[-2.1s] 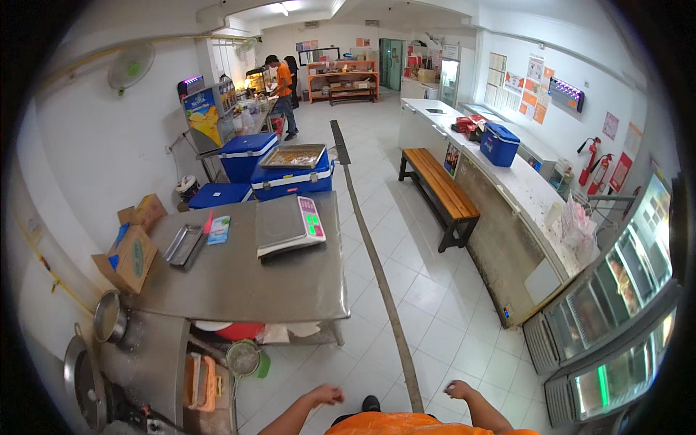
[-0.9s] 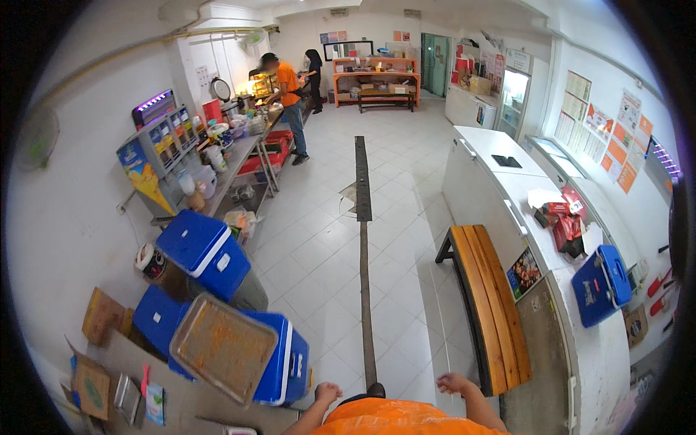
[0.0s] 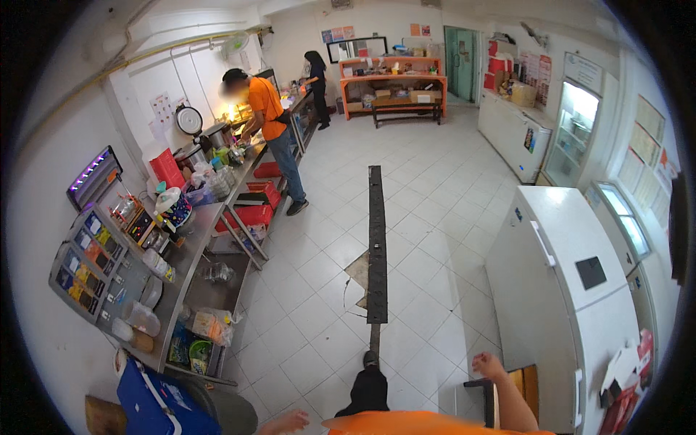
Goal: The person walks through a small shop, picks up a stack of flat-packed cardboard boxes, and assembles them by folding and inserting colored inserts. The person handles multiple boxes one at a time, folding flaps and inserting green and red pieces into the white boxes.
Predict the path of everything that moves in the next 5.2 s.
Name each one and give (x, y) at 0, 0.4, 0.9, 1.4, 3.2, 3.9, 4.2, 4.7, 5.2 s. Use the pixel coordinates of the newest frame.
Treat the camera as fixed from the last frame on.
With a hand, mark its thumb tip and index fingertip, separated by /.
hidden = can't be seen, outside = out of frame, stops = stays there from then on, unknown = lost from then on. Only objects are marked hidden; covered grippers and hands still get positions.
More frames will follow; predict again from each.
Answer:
left hand: (304, 421)/(304, 417) (357, 192)/(373, 188) (487, 125)/(495, 129) (420, 121)/(424, 123) (423, 110)/(422, 112) (438, 70)/(437, 70) (443, 54)/(442, 53) (437, 45)/(438, 43) (434, 45)/(434, 44)
right hand: (475, 363)/(474, 363) (463, 323)/(464, 325) (451, 186)/(451, 191) (463, 194)/(465, 196) (470, 121)/(469, 122) (447, 72)/(448, 73) (443, 60)/(443, 61) (440, 52)/(439, 51) (434, 45)/(433, 44)

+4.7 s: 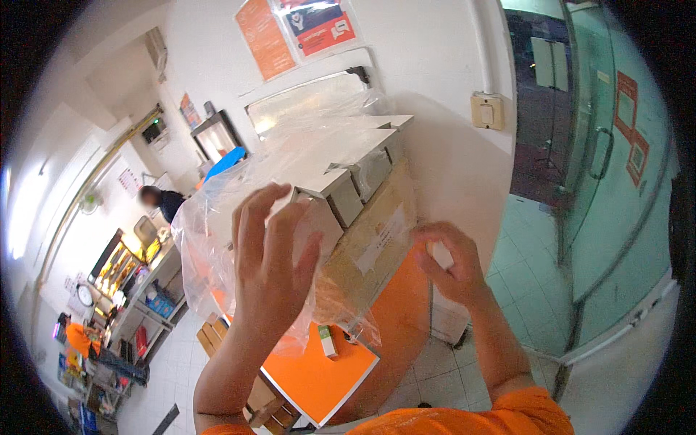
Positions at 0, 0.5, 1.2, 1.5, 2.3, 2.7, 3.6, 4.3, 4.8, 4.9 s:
stack of flat white cardboard box blanks: (321, 154) (301, 160) (304, 150) (277, 169) (288, 145) (294, 166) (304, 169) stops
left hand: (309, 235)/(299, 215) (261, 240)/(266, 222) (240, 251)/(233, 210) (261, 244)/(251, 211) (254, 230)/(252, 207) (280, 194)/(285, 190) (295, 192)/(295, 183) (300, 192)/(300, 186) stops
right hand: (418, 256)/(418, 240) (326, 200)/(315, 192) (316, 190)/(313, 177) (277, 213)/(276, 204) (305, 204)/(305, 187) (330, 168)/(324, 168) (351, 181)/(341, 175) (351, 184)/(335, 174) stops

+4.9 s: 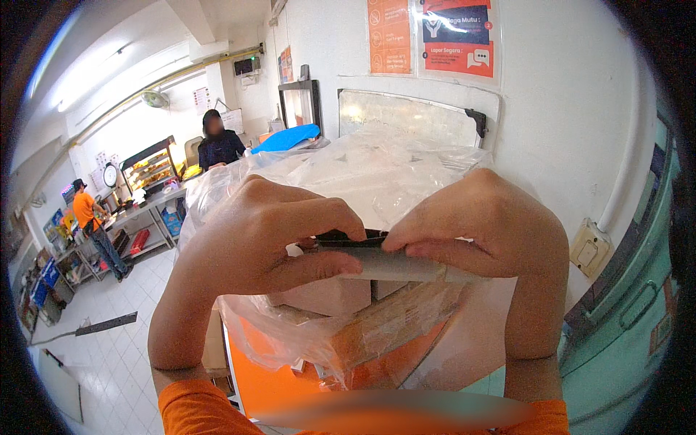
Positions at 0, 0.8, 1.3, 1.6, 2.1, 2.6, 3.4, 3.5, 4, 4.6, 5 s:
left hand: (347, 248)/(348, 233) (346, 238)/(350, 229) (347, 241)/(349, 231) (340, 238)/(344, 230) (329, 243)/(349, 241) (340, 283)/(343, 269) (337, 265)/(351, 254) (337, 263)/(353, 253) (339, 251)/(349, 242) (347, 250)/(342, 241) (345, 252)/(342, 237)
right hand: (415, 259)/(396, 242) (413, 267)/(392, 244) (420, 267)/(399, 248) (425, 261)/(395, 248) (424, 271)/(398, 250) (423, 291)/(430, 274) (428, 276)/(422, 253) (429, 275)/(425, 255) (427, 242)/(430, 233) (428, 250)/(428, 236) (431, 240)/(430, 233)

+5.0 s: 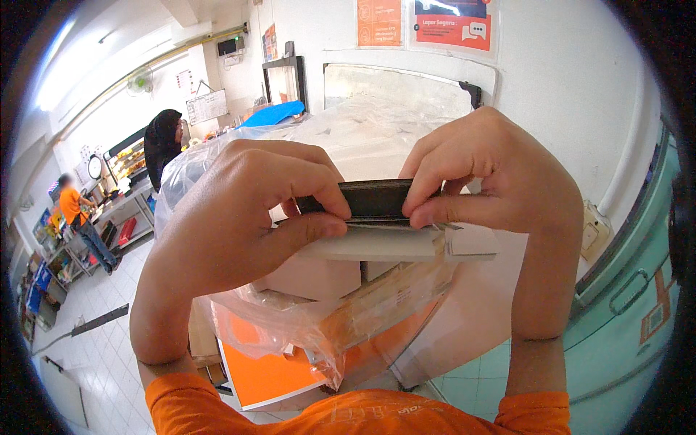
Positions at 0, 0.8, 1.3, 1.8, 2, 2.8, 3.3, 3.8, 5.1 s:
left hand: (330, 233)/(325, 216) (332, 245)/(327, 208) (329, 246)/(331, 208) (333, 247)/(332, 209) (333, 247)/(332, 211) (325, 233)/(347, 219) (349, 257)/(355, 222) (342, 245)/(348, 225) (341, 251)/(353, 224)
right hand: (425, 218)/(423, 211) (427, 236)/(410, 212) (428, 227)/(409, 215) (429, 241)/(411, 222) (428, 239)/(408, 222) (433, 257)/(413, 227) (434, 261)/(404, 226) (429, 254)/(402, 227) (438, 231)/(406, 226)

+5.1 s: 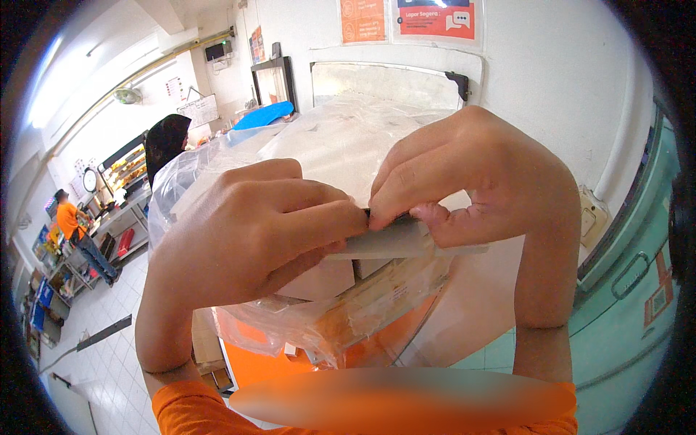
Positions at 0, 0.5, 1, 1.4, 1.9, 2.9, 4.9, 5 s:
stack of flat white cardboard box blanks: (350, 170) (365, 171) (370, 171) (367, 168) (361, 202) (363, 210) (358, 196) (359, 196)
left hand: (332, 250)/(343, 222) (335, 228)/(336, 187) (333, 225)/(336, 171) (339, 232)/(341, 184) (346, 255)/(354, 181) (335, 238)/(341, 188) (346, 248)/(361, 155) (346, 248)/(361, 153)
right hand: (430, 225)/(395, 221) (425, 255)/(406, 237) (424, 252)/(404, 237) (424, 244)/(398, 238) (424, 235)/(395, 237) (422, 255)/(401, 245) (422, 243)/(398, 241) (421, 244)/(397, 241)

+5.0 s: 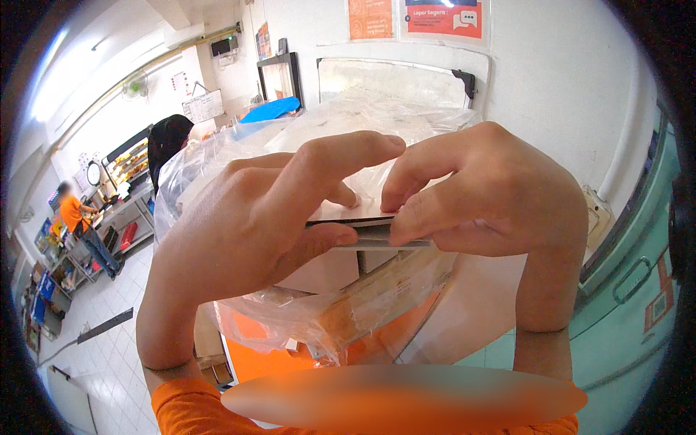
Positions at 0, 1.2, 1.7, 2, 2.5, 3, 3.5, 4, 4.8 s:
stack of flat white cardboard box blanks: (367, 187) (370, 204) (370, 203) (371, 202) (369, 201) (367, 201) (371, 201) (356, 166) (354, 164)
left hand: (352, 239)/(370, 144) (346, 238)/(359, 168) (345, 234)/(360, 163) (342, 233)/(362, 163) (344, 233)/(363, 160) (359, 246)/(377, 162) (357, 247)/(378, 167) (356, 240)/(393, 187) (361, 244)/(386, 185)
right hand: (428, 237)/(403, 233) (416, 240)/(411, 224) (418, 249)/(404, 230) (417, 248)/(402, 231) (415, 242)/(401, 229) (415, 239)/(408, 230) (414, 232)/(408, 222) (409, 240)/(406, 223) (406, 236)/(403, 223)

